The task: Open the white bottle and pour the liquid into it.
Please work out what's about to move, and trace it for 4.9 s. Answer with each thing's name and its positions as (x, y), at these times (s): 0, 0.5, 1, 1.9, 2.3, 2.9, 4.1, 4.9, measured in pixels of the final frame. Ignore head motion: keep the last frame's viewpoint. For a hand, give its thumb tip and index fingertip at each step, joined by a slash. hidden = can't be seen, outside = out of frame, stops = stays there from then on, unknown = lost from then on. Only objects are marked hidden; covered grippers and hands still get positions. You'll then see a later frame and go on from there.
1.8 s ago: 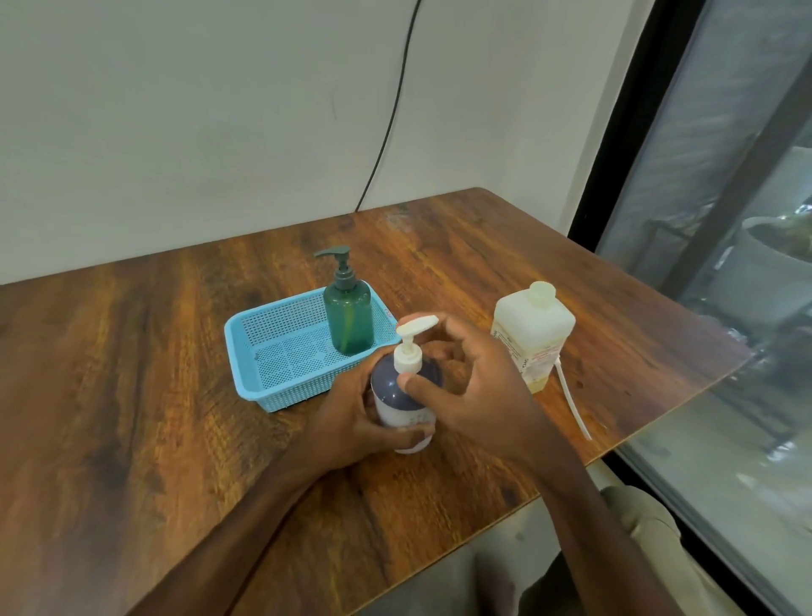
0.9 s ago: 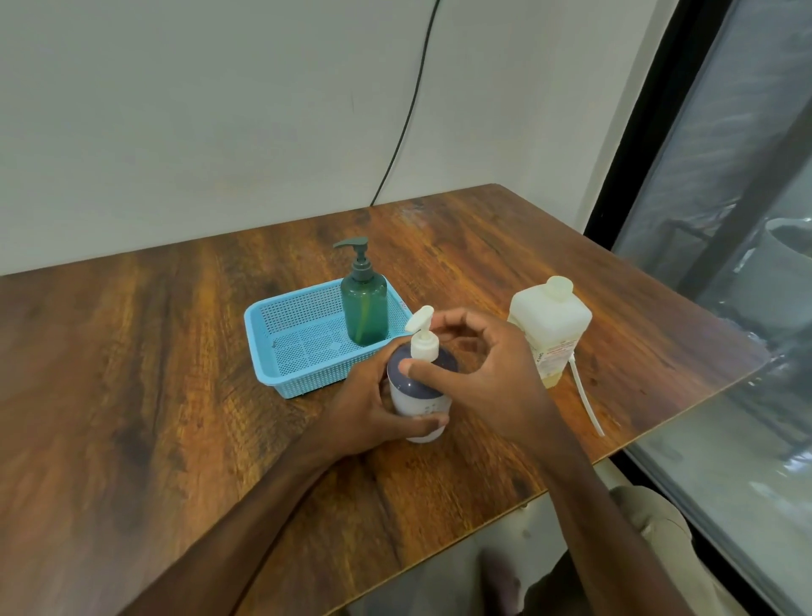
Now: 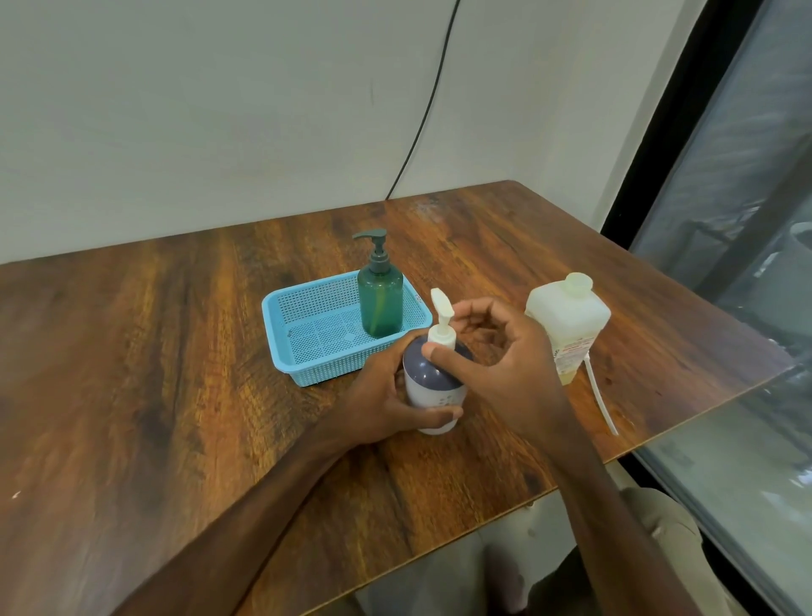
white pump with short straight tube: (441, 334) (441, 335) (446, 320) (492, 289) (477, 373) (498, 389) stops
large translucent hand sanitizer bottle: (566, 326) (566, 326) (566, 326) (566, 326) (566, 326) (566, 326) (545, 334) (542, 359)
left hand: (453, 404)/(440, 334) (451, 405)/(441, 338) (455, 405)/(442, 339) (455, 407)/(444, 340) (452, 407)/(443, 340) (457, 414)/(449, 342) stops
right hand: (432, 347)/(453, 310) (434, 350)/(444, 313) (442, 333)/(454, 288) (484, 292)/(484, 263) (472, 374)/(472, 363) (542, 363)/(553, 356) (525, 367)/(570, 312) (527, 395)/(554, 318)

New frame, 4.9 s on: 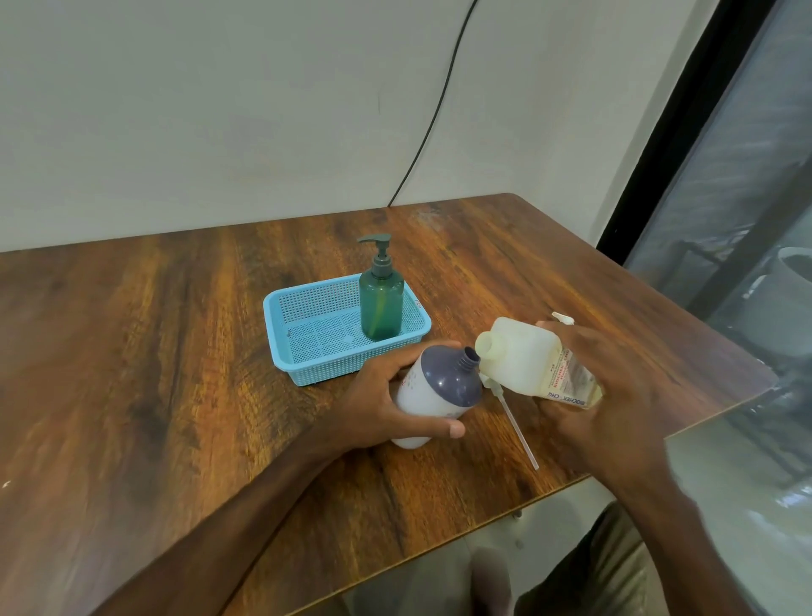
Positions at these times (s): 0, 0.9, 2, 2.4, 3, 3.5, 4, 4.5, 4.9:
large translucent hand sanitizer bottle: (538, 363) (543, 355) (546, 343) stops
right hand: (522, 400)/(550, 325) (542, 390)/(553, 317) (550, 369)/(546, 307) (548, 371)/(546, 304) (557, 375)/(548, 303) (555, 373)/(547, 303) (556, 372)/(546, 301) (556, 365)/(544, 300) (556, 361)/(543, 301)

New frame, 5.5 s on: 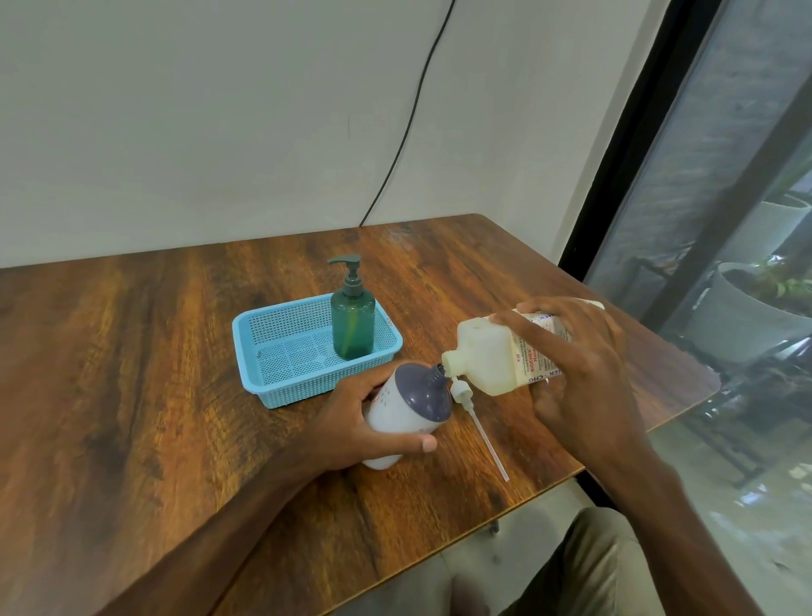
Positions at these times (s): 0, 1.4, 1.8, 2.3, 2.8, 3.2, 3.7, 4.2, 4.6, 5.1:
large translucent hand sanitizer bottle: (511, 352) (512, 346) (511, 344) (512, 341) (511, 338) (508, 335) (506, 329) (502, 322) (495, 317) (490, 311)
right hand: (520, 376)/(507, 317) (522, 374)/(503, 311) (520, 371)/(501, 310) (512, 373)/(500, 307) (510, 373)/(497, 306) (513, 370)/(495, 302) (511, 366)/(485, 299) (510, 370)/(475, 299) (505, 361)/(464, 295) (497, 351)/(448, 289)

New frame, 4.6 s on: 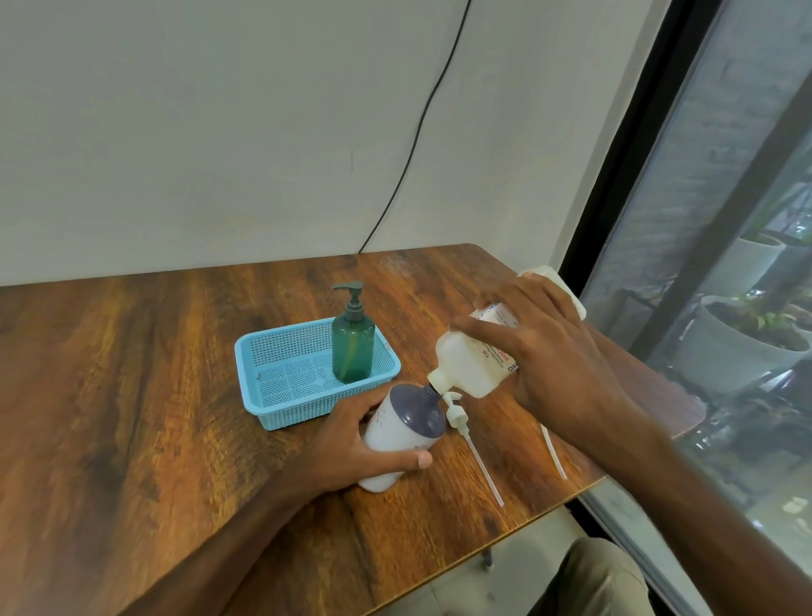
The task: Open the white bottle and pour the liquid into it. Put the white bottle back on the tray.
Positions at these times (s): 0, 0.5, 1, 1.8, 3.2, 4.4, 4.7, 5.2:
white pump with short straight tube: (462, 425) (462, 425) (462, 425) (462, 425) (459, 417) (426, 296) (410, 357) (412, 382)
large translucent hand sanitizer bottle: (491, 343) (486, 337) (481, 334) (476, 368) (471, 330) stops
left hand: (429, 455)/(425, 391) (430, 454)/(426, 390) (427, 452)/(423, 389) (429, 452)/(418, 390) (427, 456)/(408, 382) stops
right hand: (499, 386)/(461, 322) (492, 376)/(446, 316) (490, 376)/(441, 312) (485, 400)/(479, 331) (451, 401)/(464, 388) (428, 303)/(441, 281) (406, 371)/(415, 354) (404, 398)/(421, 376)

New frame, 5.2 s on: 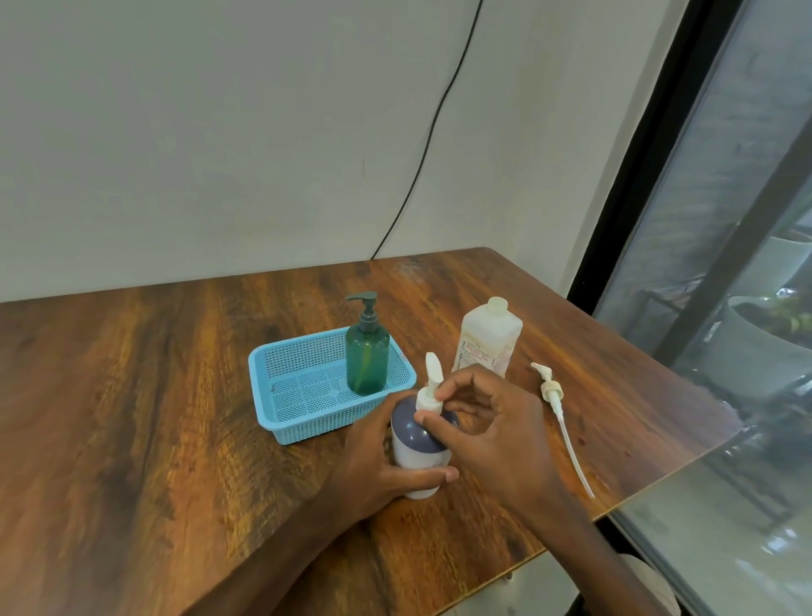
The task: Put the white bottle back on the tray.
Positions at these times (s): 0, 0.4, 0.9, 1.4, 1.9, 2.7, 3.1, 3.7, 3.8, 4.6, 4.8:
white bottle with purple top: (421, 446) (428, 448) (427, 447) (427, 448) (428, 448) (428, 449) (427, 450) (424, 452) (429, 449) (323, 344) (304, 347)
white pump with short straight tube: (429, 398) (438, 401) (438, 399) (437, 401) (438, 400) (438, 402) (437, 404) (438, 403) (443, 401) (310, 293) (291, 297)
left hand: (447, 469)/(424, 396) (458, 470)/(430, 395) (457, 471)/(432, 394) (450, 470)/(432, 399) (454, 471)/(431, 394) (454, 474)/(428, 394) (452, 479)/(430, 394) (443, 473)/(431, 396) (454, 471)/(436, 393) (358, 352)/(309, 311) (336, 345)/(287, 315)
right hand: (421, 415)/(439, 392) (420, 422)/(456, 380) (423, 413)/(468, 353) (420, 415)/(451, 358) (426, 414)/(445, 360) (432, 411)/(430, 371) (434, 412)/(427, 382) (426, 410)/(430, 386) (434, 409)/(437, 384) (417, 436)/(411, 425) (418, 441)/(412, 430)

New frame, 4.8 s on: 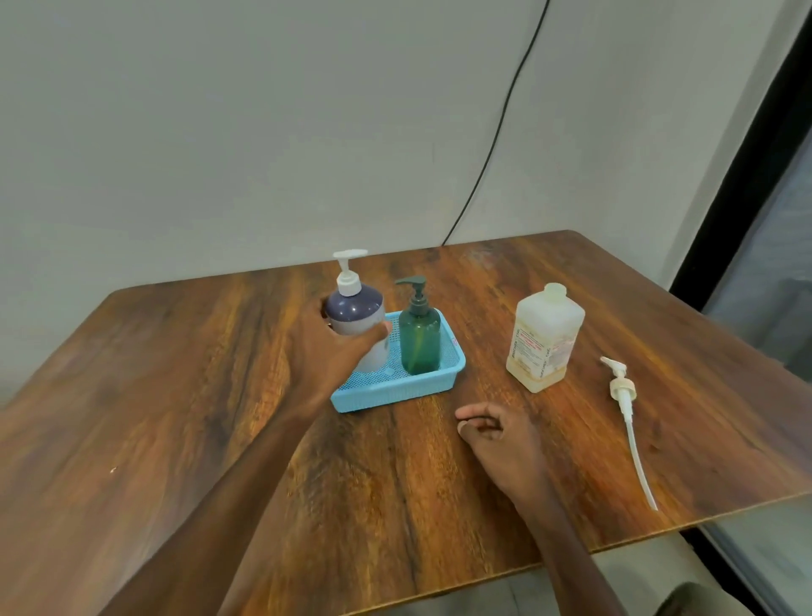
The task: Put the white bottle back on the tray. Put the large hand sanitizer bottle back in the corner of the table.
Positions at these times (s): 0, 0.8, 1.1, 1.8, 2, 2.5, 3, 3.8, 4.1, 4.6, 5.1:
white pump with short straight tube: (348, 281) (362, 298) stops
large translucent hand sanitizer bottle: (544, 339) (544, 339) (544, 339) (557, 337) (555, 344) (522, 383) (524, 390) stops
cream pump with long curved tube: (625, 405) (625, 405) (625, 405) (628, 401) (616, 407) (592, 320) (590, 220) (530, 331) stops
left hand: (386, 326)/(346, 298) (393, 350)/(341, 319) (454, 421)/(418, 359) (578, 349)/(545, 286) (572, 356)/(546, 291) (535, 394)/(508, 333) (534, 399)/(509, 331) (539, 398)/(511, 341) (538, 397)/(512, 342) (532, 400)/(514, 338) (509, 389)/(507, 326)
right hand: (464, 424)/(458, 413) (467, 426)/(461, 415) (495, 412)/(485, 401) (618, 388)/(620, 380) (603, 393)/(616, 386) (596, 299)/(621, 271) (608, 191)/(611, 157) (525, 345)/(538, 312) (524, 340)/(528, 316) (519, 341)/(527, 314) (515, 364)/(548, 306)

